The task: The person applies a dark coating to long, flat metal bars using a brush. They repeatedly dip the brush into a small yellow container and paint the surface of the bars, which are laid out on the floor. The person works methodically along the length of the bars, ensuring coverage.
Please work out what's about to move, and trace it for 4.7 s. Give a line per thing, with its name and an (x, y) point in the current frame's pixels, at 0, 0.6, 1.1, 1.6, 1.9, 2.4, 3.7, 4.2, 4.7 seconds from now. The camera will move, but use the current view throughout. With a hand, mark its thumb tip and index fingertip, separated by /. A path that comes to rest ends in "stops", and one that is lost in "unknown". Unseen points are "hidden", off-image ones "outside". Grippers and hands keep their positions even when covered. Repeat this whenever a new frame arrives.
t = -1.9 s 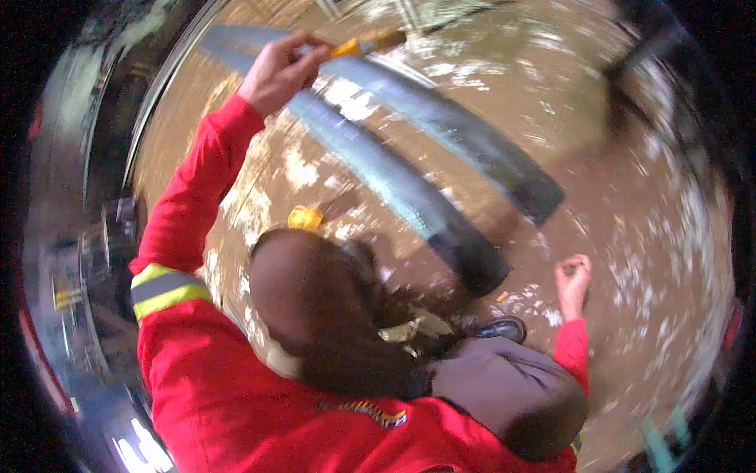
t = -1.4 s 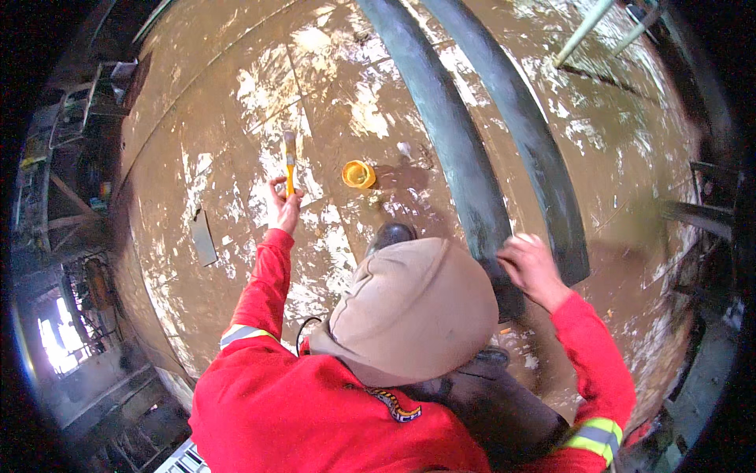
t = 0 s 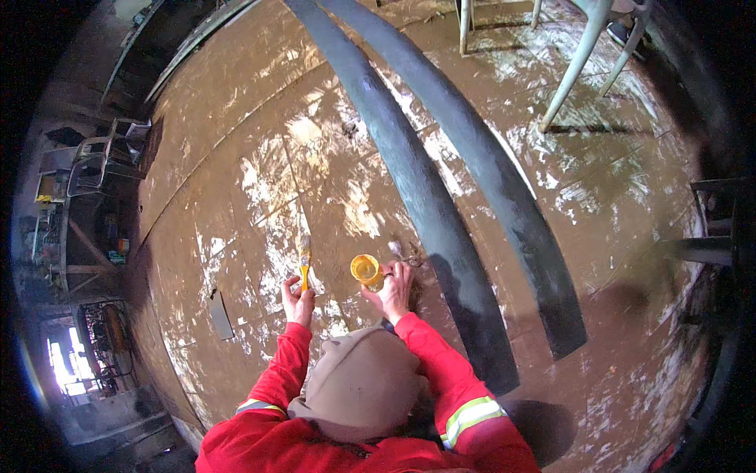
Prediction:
yellow-handled paintbrush: (305, 265) (205, 399) outside outside (139, 444) (168, 461) (110, 384) (107, 384) (126, 406)
small yellow container: (366, 271) outside hidden hidden (57, 379) (63, 355) (78, 354) (81, 356) (91, 373)
left hand: (308, 292)/(296, 280) (207, 420)/(205, 415) outside outside (145, 453)/(150, 456) (166, 461)/(172, 465) (110, 385)/(113, 387) (108, 386)/(109, 387) (124, 404)/(126, 405)
right hand: (366, 287)/(381, 266) outside unknown

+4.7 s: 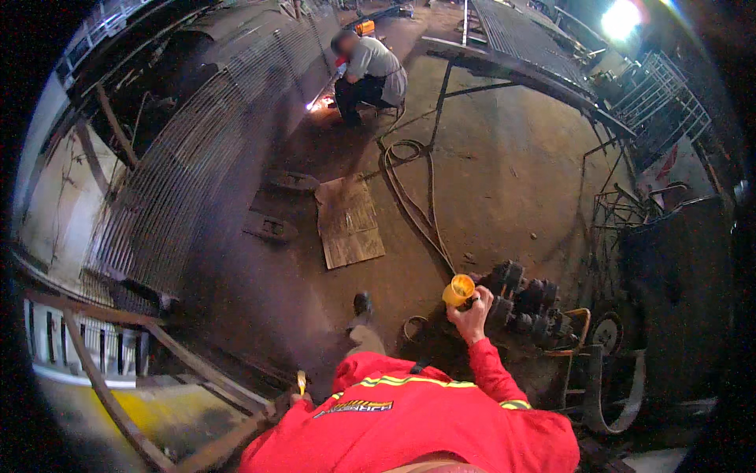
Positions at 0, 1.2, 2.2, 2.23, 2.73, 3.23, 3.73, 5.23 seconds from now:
yellow-handled paintbrush: (301, 383) (321, 123) (394, 47) (396, 47) (402, 58) (392, 62) (383, 60) (394, 47)
small yellow container: (459, 291) (438, 84) (443, 43) (442, 43) (445, 46) (448, 54) (453, 59) (462, 23)
left hand: (308, 383)/(305, 387) (319, 129)/(318, 131) (389, 50)/(389, 51) (392, 50)/(392, 51) (397, 60)/(396, 61) (388, 64)/(386, 65) (381, 63)/(378, 64) (395, 49)/(393, 49)
right hand: (452, 303)/(470, 294) (426, 84)/(439, 84) (434, 42)/(444, 41) (434, 42)/(444, 41) (437, 45)/(446, 44) (442, 54)/(450, 52) (446, 58)/(454, 58) (457, 23)/(463, 21)

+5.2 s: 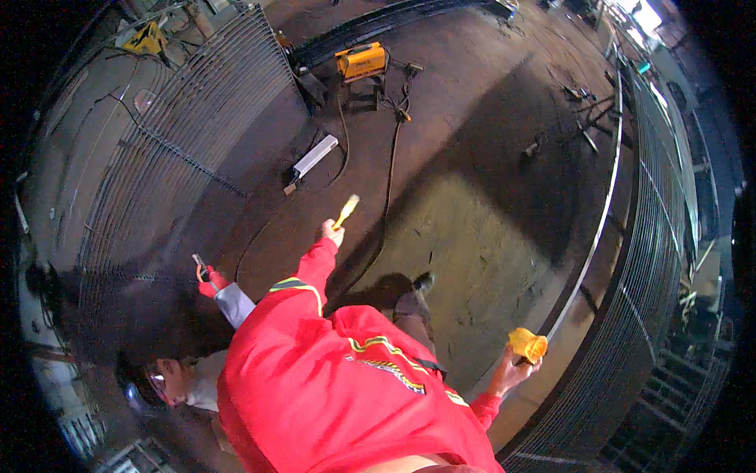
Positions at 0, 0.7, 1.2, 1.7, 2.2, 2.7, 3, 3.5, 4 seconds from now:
yellow-handled paintbrush: (345, 213) (347, 187) (396, 42) (406, 36) (361, 49) (356, 67) (353, 67) (352, 67) (349, 48)
small yellow container: (528, 345) (521, 87) (491, 32) (417, 11) (375, 39) (370, 44) stops
left hand: (341, 227)/(335, 229) (348, 195)/(341, 200) (403, 50)/(398, 56) (417, 43)/(415, 48) (373, 52)/(373, 57) (369, 69)/(368, 75) (364, 69)/(362, 74) (364, 69)/(361, 74) (365, 47)/(362, 50)
right hand: (513, 345)/(538, 345) (512, 104)/(526, 93) (490, 46)/(496, 39) (422, 21)/(421, 17) (383, 47)/(377, 42) (378, 51)/(369, 46) (377, 50)/(369, 48) (388, 48)/(380, 46) (440, 50)/(444, 53)

